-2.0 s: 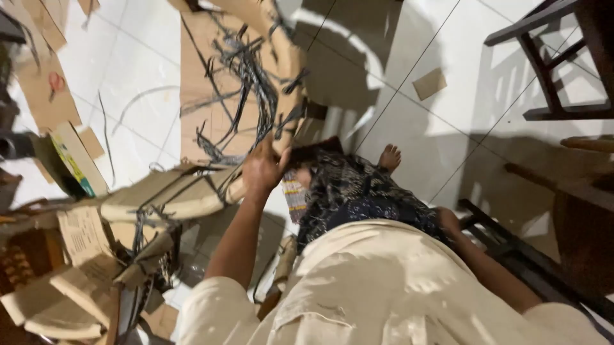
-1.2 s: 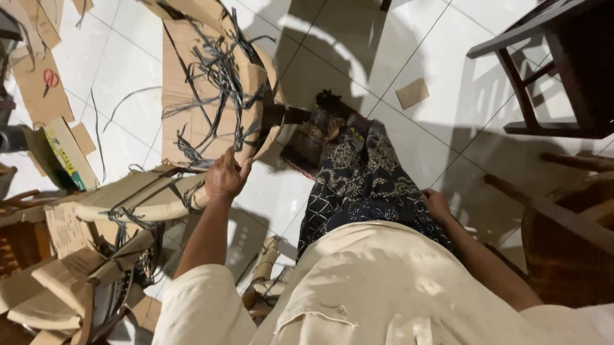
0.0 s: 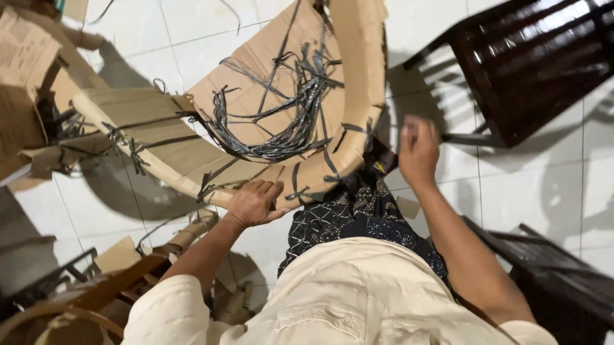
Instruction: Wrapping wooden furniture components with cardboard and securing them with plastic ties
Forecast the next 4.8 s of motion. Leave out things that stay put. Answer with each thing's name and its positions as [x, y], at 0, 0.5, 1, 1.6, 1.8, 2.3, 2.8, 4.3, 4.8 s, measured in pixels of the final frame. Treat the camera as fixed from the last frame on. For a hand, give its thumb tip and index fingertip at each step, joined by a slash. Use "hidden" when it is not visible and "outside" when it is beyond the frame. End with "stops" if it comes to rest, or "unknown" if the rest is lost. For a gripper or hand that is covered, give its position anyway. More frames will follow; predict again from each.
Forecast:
dark gray plastic tie: hidden hidden [325, 86] [303, 104] [316, 113] [328, 96] [323, 93] [335, 88] [306, 110]
left hand: [288, 210]/[281, 185] [295, 146]/[288, 143] [328, 96]/[330, 91] [312, 108]/[311, 118] [323, 114]/[325, 125] [322, 125]/[322, 124] [285, 139]/[285, 143] [331, 94]/[332, 104] [307, 109]/[311, 113]
right hand: [406, 129]/[407, 121] [356, 81]/[355, 75] [362, 76]/[354, 72] [356, 95]/[356, 79] [342, 99]/[340, 79] [317, 80]/[337, 107] [368, 40]/[355, 55] [343, 70]/[340, 75] [435, 70]/[429, 69]

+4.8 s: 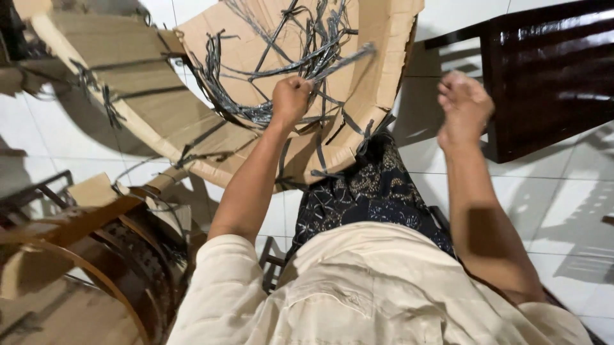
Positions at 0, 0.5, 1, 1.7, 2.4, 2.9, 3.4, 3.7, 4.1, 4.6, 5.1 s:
dark gray plastic tie: [307, 86] [315, 85] [379, 89] [359, 84] [397, 97] [400, 89] [400, 84] [397, 81] [395, 77] [393, 85] [386, 88]
left hand: [308, 85]/[312, 90] [324, 84]/[321, 95] [342, 92]/[339, 94] [320, 87]/[310, 96] [400, 81]/[414, 68] [395, 100]/[405, 89] [400, 86]/[396, 89] [398, 86]/[385, 96] [396, 79]/[384, 90] [396, 81]/[389, 94] [390, 79]/[380, 89]
right hand: [458, 79]/[451, 76] [419, 149]/[414, 147] [395, 96]/[400, 77] [424, 110]/[420, 118] [422, 111]/[416, 115] [414, 93]/[412, 95] [412, 90]/[410, 85] [404, 98]/[409, 69] [394, 97]/[405, 78] [396, 92]/[397, 94] [390, 104]/[396, 90]

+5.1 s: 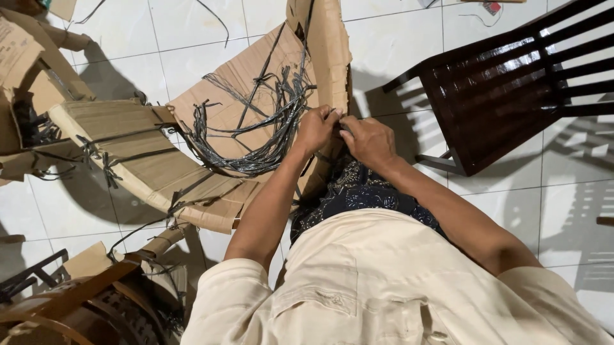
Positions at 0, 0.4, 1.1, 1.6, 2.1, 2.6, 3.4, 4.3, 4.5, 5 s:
dark gray plastic tie: [338, 123] [338, 123] [341, 130] [352, 130] [344, 118] [343, 121] [341, 116] [345, 120] [343, 127] [343, 128]
left hand: [339, 115]/[334, 125] [336, 107]/[332, 118] [335, 134]/[333, 136] [339, 125]/[340, 134] [347, 132]/[347, 131] [345, 129]/[343, 130] [341, 131]/[335, 107] [340, 132]/[338, 116] [335, 131]/[336, 129] [338, 134]/[338, 134]
right hand: [342, 134]/[345, 123] [344, 131]/[348, 137] [341, 129]/[340, 128] [365, 135]/[364, 137] [341, 108]/[340, 94] [353, 122]/[353, 124] [343, 121]/[345, 116] [351, 130]/[353, 136] [346, 130]/[345, 134] [344, 122]/[345, 123]

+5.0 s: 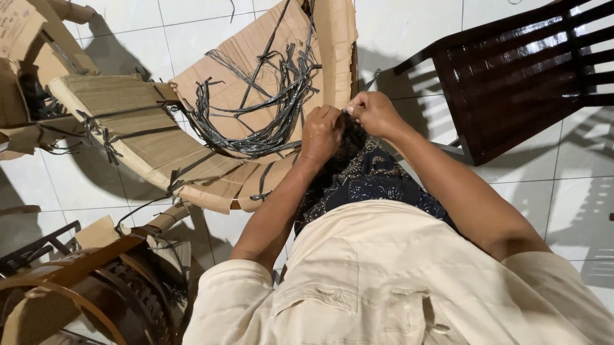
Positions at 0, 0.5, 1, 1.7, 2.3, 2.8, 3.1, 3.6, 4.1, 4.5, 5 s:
dark gray plastic tie: hidden hidden hidden hidden [291, 89] [292, 93] [287, 75] [288, 42] [265, 99] [318, 90] [340, 82]
left hand: [342, 121]/[341, 120] [335, 127]/[331, 127] [316, 137]/[314, 139] [292, 121]/[290, 124] [298, 98]/[295, 94] [295, 100]/[294, 100] [295, 82]/[295, 81] [291, 48]/[295, 48] [265, 100]/[267, 105] [326, 95]/[328, 104] [324, 97]/[324, 103]
right hand: [348, 108]/[349, 109] [356, 100]/[364, 107] [413, 122]/[410, 122] [414, 180]/[419, 182] [402, 160]/[408, 169] [401, 158]/[404, 160] [402, 128]/[403, 135] [299, 74]/[306, 37] [375, 97]/[369, 87] [393, 116]/[389, 109] [355, 85]/[349, 65]

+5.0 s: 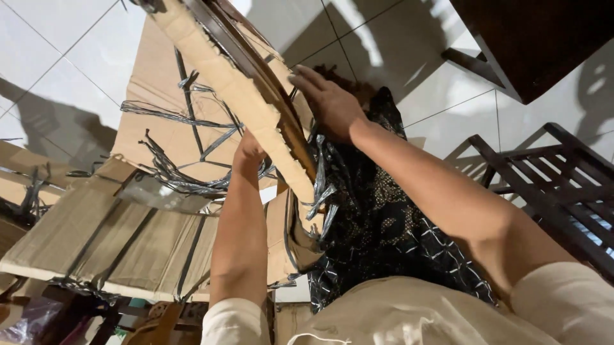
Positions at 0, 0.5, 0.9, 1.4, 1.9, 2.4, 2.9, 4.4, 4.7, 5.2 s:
dark gray plastic tie: [291, 96] [300, 107] [310, 130] [286, 157] [293, 191] [279, 162] [272, 175] [268, 173] [269, 163] [268, 176]
left hand: [279, 118]/[284, 120] [285, 116]/[285, 114] [252, 153]/[272, 140] [259, 198]/[253, 191] [288, 217]/[288, 207] [278, 171]/[277, 162] [296, 164]/[298, 160] [266, 171]/[274, 181] [261, 149]/[266, 161] [235, 174]/[238, 162]
right hand: [312, 105]/[289, 81] [336, 107]/[333, 113] [334, 145]/[337, 151] [322, 139]/[322, 142] [295, 192]/[281, 181] [292, 167]/[294, 168] [278, 203]/[270, 188] [282, 191]/[261, 167] [282, 180]/[272, 169] [283, 181]/[286, 172]

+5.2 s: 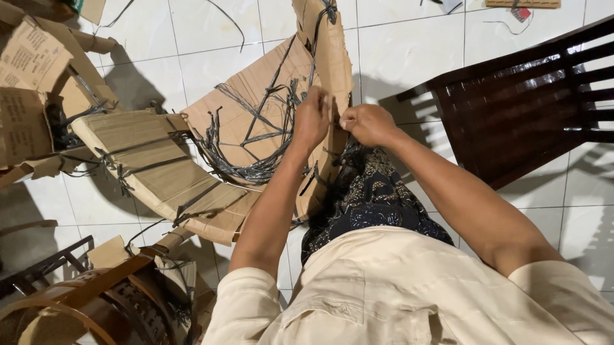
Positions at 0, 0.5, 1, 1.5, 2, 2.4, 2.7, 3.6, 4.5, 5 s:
dark gray plastic tie: [336, 117] [340, 118] [337, 122] [340, 119] [339, 120] [353, 121] [358, 121] [343, 112] stops
left hand: [326, 101]/[329, 98] [333, 126]/[335, 128] [333, 125]/[337, 134] [331, 118]/[330, 119] [329, 126]/[332, 126] [335, 118]/[336, 128] [347, 119]/[347, 122] [344, 116]/[344, 119] [340, 122]/[335, 100] [337, 122]/[337, 115]
right hand: [341, 125]/[340, 127] [341, 118]/[341, 120] [342, 120]/[343, 122] [342, 122]/[343, 125] [343, 118]/[343, 119] [375, 123]/[374, 126] [380, 127]/[380, 128] [353, 113]/[350, 110] [347, 117]/[345, 118] [346, 120]/[348, 125]

